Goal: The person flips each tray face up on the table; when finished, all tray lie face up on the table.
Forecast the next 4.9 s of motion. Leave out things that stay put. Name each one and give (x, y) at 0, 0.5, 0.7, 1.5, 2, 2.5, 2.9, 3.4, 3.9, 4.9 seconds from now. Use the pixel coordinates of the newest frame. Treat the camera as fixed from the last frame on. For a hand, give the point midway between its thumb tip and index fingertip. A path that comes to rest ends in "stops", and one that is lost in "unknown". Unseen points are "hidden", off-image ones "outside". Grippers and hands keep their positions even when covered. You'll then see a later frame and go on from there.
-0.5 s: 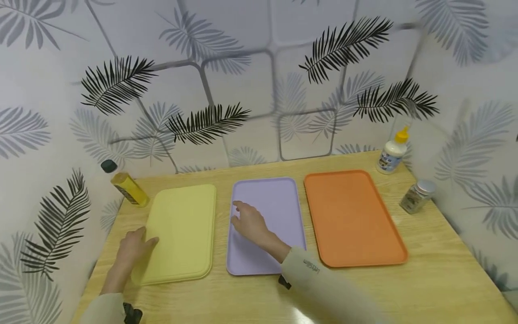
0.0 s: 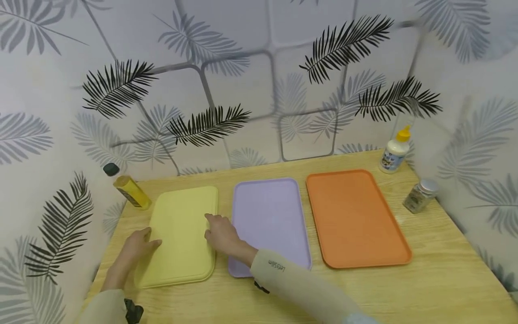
left hand: (165, 229) (166, 228) (166, 229) (166, 227) (167, 226) (168, 227) (166, 235) (166, 258) (169, 265) (169, 265)
right hand: (213, 218) (212, 223) (212, 225) (215, 221) (216, 214) (216, 213) (214, 211) (213, 206) (211, 204) (208, 199)

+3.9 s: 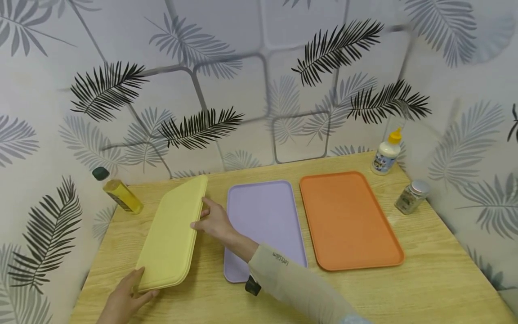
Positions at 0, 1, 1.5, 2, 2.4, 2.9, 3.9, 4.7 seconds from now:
yellow tray: (173, 231) (173, 228) (174, 227) (171, 226) (172, 226) (172, 226) (171, 227) (162, 233)
left hand: (161, 270) (161, 270) (160, 269) (159, 269) (155, 263) (157, 260) (148, 256) (122, 260)
right hand: (204, 207) (200, 202) (193, 196) (188, 193) (186, 191) (181, 189) (194, 204) (208, 229)

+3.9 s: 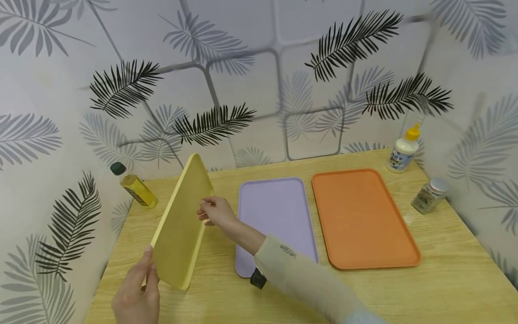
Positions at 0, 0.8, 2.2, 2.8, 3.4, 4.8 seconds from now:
yellow tray: (185, 222) (176, 228) (181, 229) (184, 243) (183, 235) (186, 234)
left hand: (163, 249) (138, 252) (138, 245) (157, 230) (162, 226) (164, 224)
right hand: (206, 199) (220, 224) (228, 217) (228, 224) (223, 218) (228, 224)

